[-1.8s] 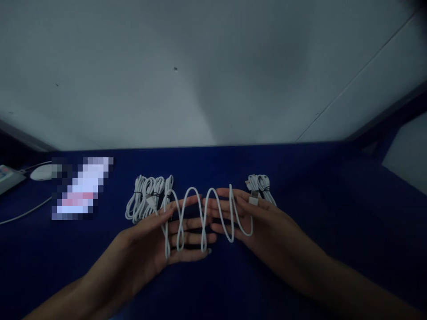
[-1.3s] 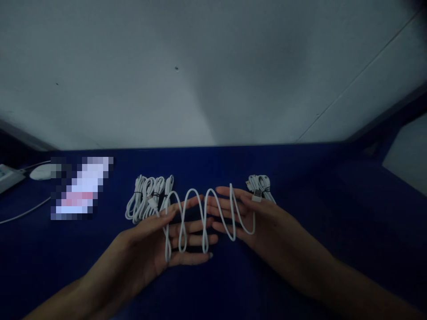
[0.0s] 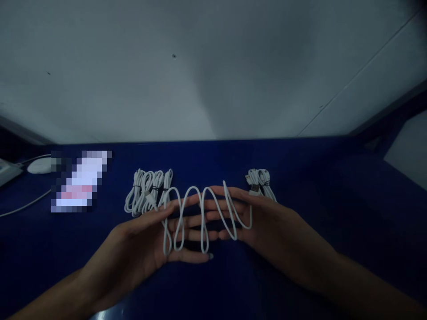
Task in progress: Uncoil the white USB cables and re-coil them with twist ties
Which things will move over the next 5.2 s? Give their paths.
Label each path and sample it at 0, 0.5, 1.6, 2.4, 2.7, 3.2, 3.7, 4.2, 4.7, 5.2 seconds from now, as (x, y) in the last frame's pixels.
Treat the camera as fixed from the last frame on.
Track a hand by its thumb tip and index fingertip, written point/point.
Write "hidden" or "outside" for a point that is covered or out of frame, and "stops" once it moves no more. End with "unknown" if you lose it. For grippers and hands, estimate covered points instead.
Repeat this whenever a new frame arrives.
white USB cable: (204, 219) (206, 218) (205, 216) (202, 223) (203, 222) (200, 224) (193, 240) (176, 246) (169, 268) (184, 263)
left hand: (172, 206)/(203, 201) (176, 205)/(206, 200) (172, 203)/(200, 197) (173, 206)/(202, 202) (172, 205)/(203, 201) (169, 203)/(204, 202) (167, 208)/(203, 207) (199, 280)/(190, 297) (174, 306)/outside (192, 242)/(166, 301)
right hand: (240, 189)/(212, 191) (246, 192)/(220, 196) (243, 187)/(215, 201) unknown

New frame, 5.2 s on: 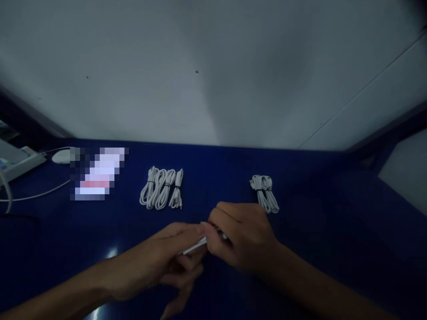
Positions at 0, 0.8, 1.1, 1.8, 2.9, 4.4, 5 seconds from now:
white USB cable: (202, 240) hidden hidden hidden (182, 190) (195, 213) (199, 212)
left hand: (209, 224)/(189, 267) (207, 226)/(204, 258) (213, 225)/(199, 262) (216, 231)/(207, 265) (182, 191)/(176, 223) (191, 205)/(180, 249) (197, 209)/(184, 249)
right hand: (208, 219)/(217, 239) (207, 212)/(217, 229) (211, 213)/(225, 239) (213, 215)/(226, 244) (210, 207)/(211, 208) (202, 220)/(202, 226) (199, 224)/(206, 224)

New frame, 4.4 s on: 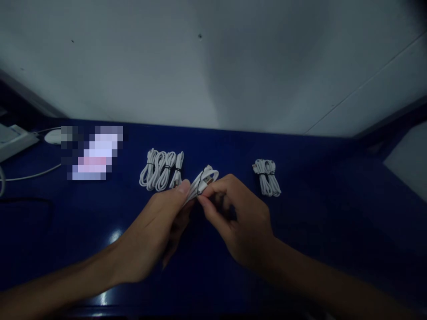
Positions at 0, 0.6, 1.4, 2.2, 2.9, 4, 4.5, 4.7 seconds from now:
white USB cable: (195, 189) (199, 189) (198, 190) (206, 201) (213, 216) (204, 179) stops
black twist tie: (199, 188) (197, 193) (193, 195) (199, 206) (204, 219) (198, 183) (202, 181) (204, 182)
left hand: (191, 181)/(179, 224) (198, 184)/(184, 224) (192, 183)/(183, 220) (198, 198)/(167, 236) (214, 197)/(176, 242) (198, 194)/(206, 179) (197, 190)/(201, 177) (200, 188)/(203, 180)
right hand: (203, 197)/(203, 202) (200, 200)/(208, 200) (196, 202)/(215, 170) (200, 222)/(202, 197) (201, 229)/(206, 220) (202, 190)/(199, 194) (203, 185)/(205, 197) (206, 185)/(207, 200)

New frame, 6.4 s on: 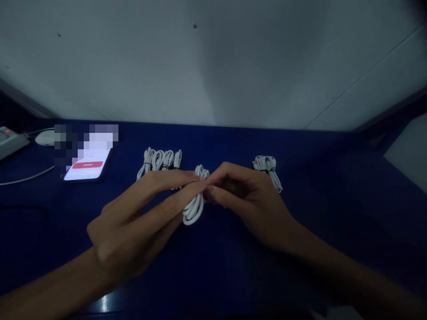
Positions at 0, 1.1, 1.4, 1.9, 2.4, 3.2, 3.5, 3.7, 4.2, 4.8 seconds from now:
white USB cable: (196, 195) (190, 186) (194, 193) (197, 214) (203, 197) (203, 182) (201, 178) (203, 178) (205, 178) (200, 177)
black twist tie: hidden (199, 190) (197, 192) (203, 199) (207, 181) (207, 185) (207, 187) (206, 189) (208, 188) (204, 187)
left hand: (182, 201)/(208, 186) (192, 190)/(195, 185) (196, 189)/(196, 196) (208, 187)/(214, 171) (198, 193)/(208, 180) (199, 190)/(210, 179) (200, 193)/(206, 188) (198, 193)/(211, 179) (206, 197)/(202, 181) (204, 193)/(200, 186)
right hand: (203, 193)/(202, 197) (199, 192)/(201, 195) (207, 191)/(207, 198) (216, 195)/(209, 202) (212, 184)/(210, 188) (211, 187)/(213, 186) (213, 188)/(215, 191) (217, 187)/(212, 193) (216, 187)/(211, 194) (209, 193)/(211, 193)

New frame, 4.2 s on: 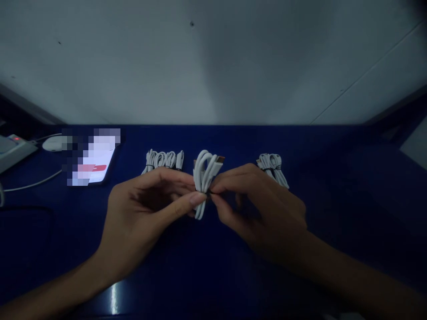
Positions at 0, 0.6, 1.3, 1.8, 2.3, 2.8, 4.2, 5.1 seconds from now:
white USB cable: (204, 182) (199, 182) (204, 187) (204, 185) (212, 194) (210, 199) (205, 204) (207, 209)
black twist tie: (207, 193) (203, 192) (206, 198) (206, 194) (205, 202) (205, 201) (208, 203) (211, 209)
left hand: (206, 202)/(200, 187) (204, 199)/(199, 191) (208, 203)/(215, 197) (207, 207)/(211, 192) (204, 203)/(226, 215) (208, 198)/(217, 235) (210, 212)/(215, 197) (213, 216)/(222, 202)
right hand: (215, 191)/(211, 200) (209, 198)/(211, 198) (209, 197)/(214, 198) (210, 192)/(213, 196) (203, 208)/(209, 179) (199, 213)/(209, 205) (217, 184)/(229, 219) (218, 196)/(229, 225)

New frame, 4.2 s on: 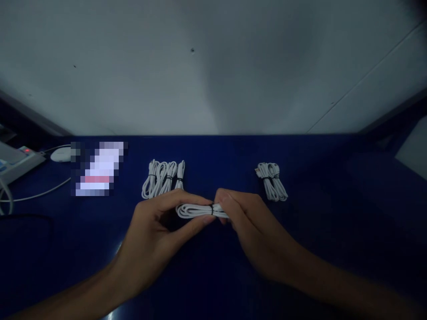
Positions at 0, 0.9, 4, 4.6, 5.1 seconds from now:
white USB cable: (208, 211) (211, 215) (242, 201) (251, 187) (240, 193)
black twist tie: (211, 210) (214, 215) (244, 200) (253, 188) (242, 188)
left hand: (213, 219)/(217, 205) (216, 222)/(224, 209) (381, 296)/(374, 286) (236, 201)/(240, 191) (226, 197)/(238, 210)
right hand: (219, 193)/(230, 225) (220, 204)/(231, 231) (250, 194)/(270, 218) (259, 158)/(251, 177) (241, 171)/(230, 187)

